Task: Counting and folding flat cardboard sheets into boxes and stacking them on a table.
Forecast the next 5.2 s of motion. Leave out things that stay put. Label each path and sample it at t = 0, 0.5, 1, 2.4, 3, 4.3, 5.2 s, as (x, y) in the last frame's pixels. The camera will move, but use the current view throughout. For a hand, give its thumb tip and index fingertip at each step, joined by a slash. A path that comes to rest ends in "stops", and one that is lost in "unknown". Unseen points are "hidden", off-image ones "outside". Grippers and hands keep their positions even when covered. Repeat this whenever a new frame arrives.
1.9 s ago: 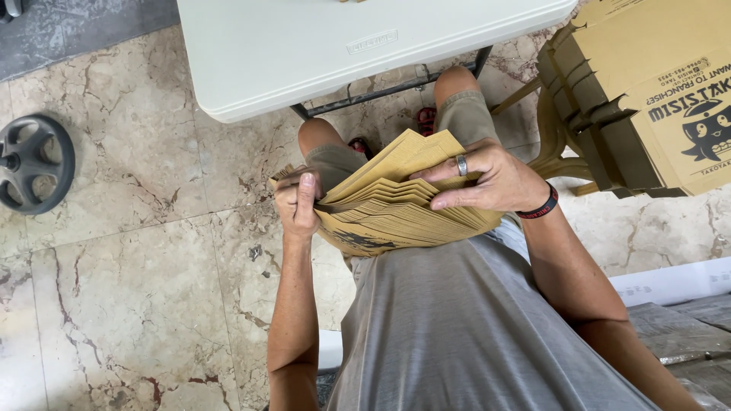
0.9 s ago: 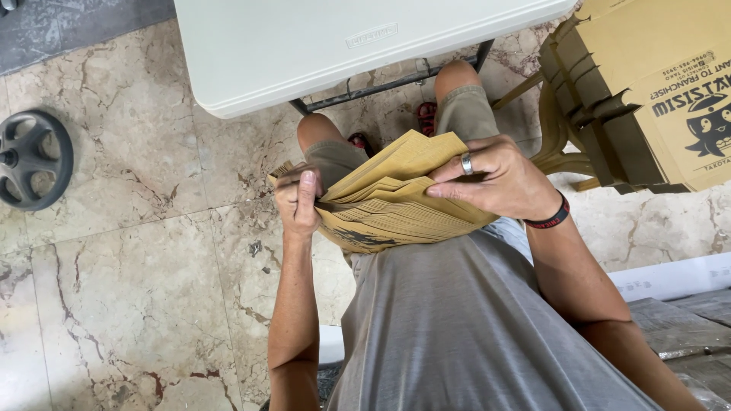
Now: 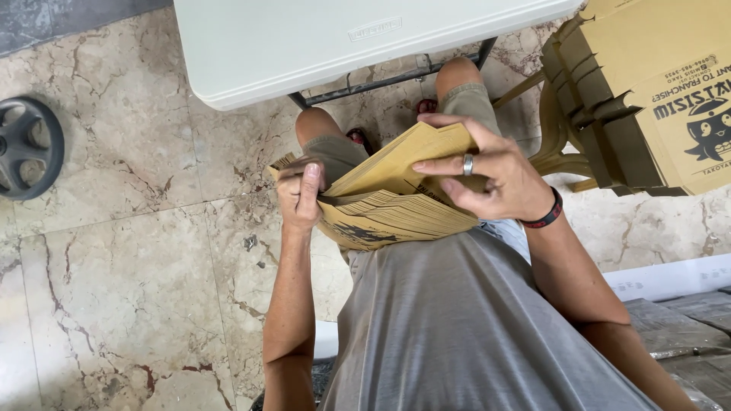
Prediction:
bundle of flat printed cardboard box blanks: (386, 192) (387, 188) (389, 188) (379, 191) (379, 189) (375, 187) (372, 186)
right hand: (440, 184)/(421, 168) (429, 202)/(417, 163) (430, 201)/(419, 163) (421, 159)/(388, 167) (415, 208)/(393, 160) (407, 207)/(385, 174) (402, 209)/(383, 172)

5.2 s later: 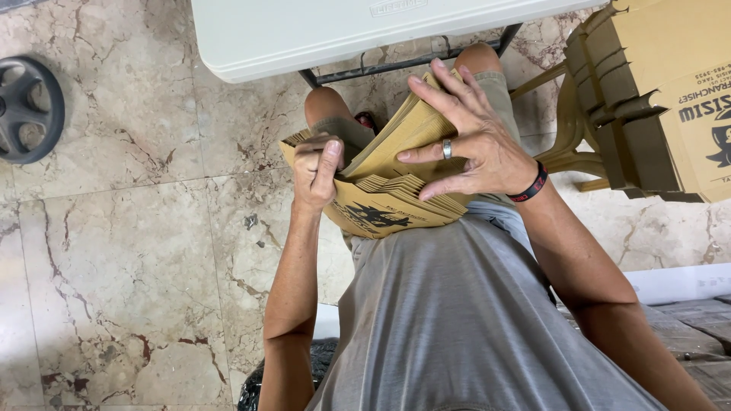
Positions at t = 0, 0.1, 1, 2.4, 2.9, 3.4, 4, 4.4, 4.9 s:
bundle of flat printed cardboard box blanks: (386, 171) (386, 171) (387, 169) (398, 177) (420, 129) (422, 140) (425, 127) (418, 110) (414, 111)
left hand: (334, 143)/(338, 175) (336, 142)/(339, 174) (336, 131)/(335, 172) (323, 154)/(323, 150) (309, 155)/(285, 129) (346, 156)/(327, 135) (345, 143)/(322, 121) (325, 147)/(295, 127) (317, 154)/(316, 154)
right hand: (415, 197)/(399, 157) (417, 194)/(400, 157) (420, 210)/(400, 156) (457, 121)/(493, 108) unknown

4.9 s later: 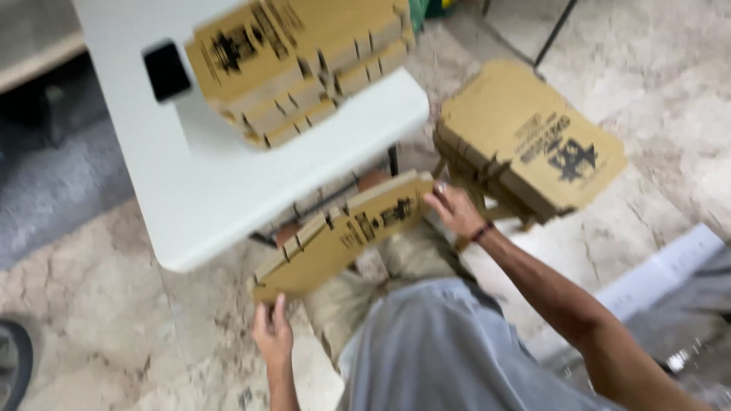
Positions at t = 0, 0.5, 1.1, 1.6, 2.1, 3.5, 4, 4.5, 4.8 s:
bundle of flat printed cardboard box blanks: (343, 237) (272, 76) (292, 29) (290, 24) (296, 19) (296, 21) (287, 15) stops
left hand: (279, 303)/(279, 303) (168, 146)/(153, 123) (199, 63)/(189, 66) (203, 49)/(192, 70) outside outside (393, 34)/(395, 19) (545, 168)/(514, 180) (564, 153)/(524, 174)
right hand: (428, 200)/(426, 198) (407, 2)/outside outside outside (395, 5)/(390, 14) (392, 19)/(383, 23) (546, 104)/(561, 92) (584, 151)/(595, 152) (584, 153)/(601, 149)

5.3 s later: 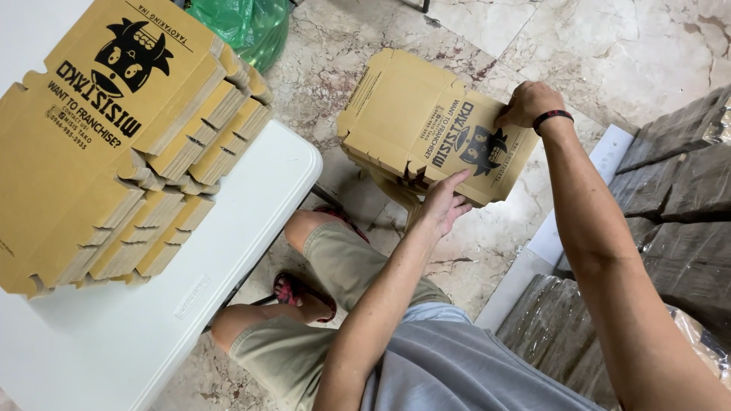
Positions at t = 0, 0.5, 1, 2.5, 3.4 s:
bundle of flat printed cardboard box blanks: (437, 126) (442, 117) (429, 131) (315, 341) (321, 348)
left hand: (473, 164)/(449, 176) (460, 178)/(457, 175) (451, 182)/(432, 188) outside outside/(252, 393)
right hand: (495, 125)/(511, 112) (523, 105)/(529, 94) (493, 129)/(498, 126) (373, 284)/(359, 265) (372, 294)/(348, 254)

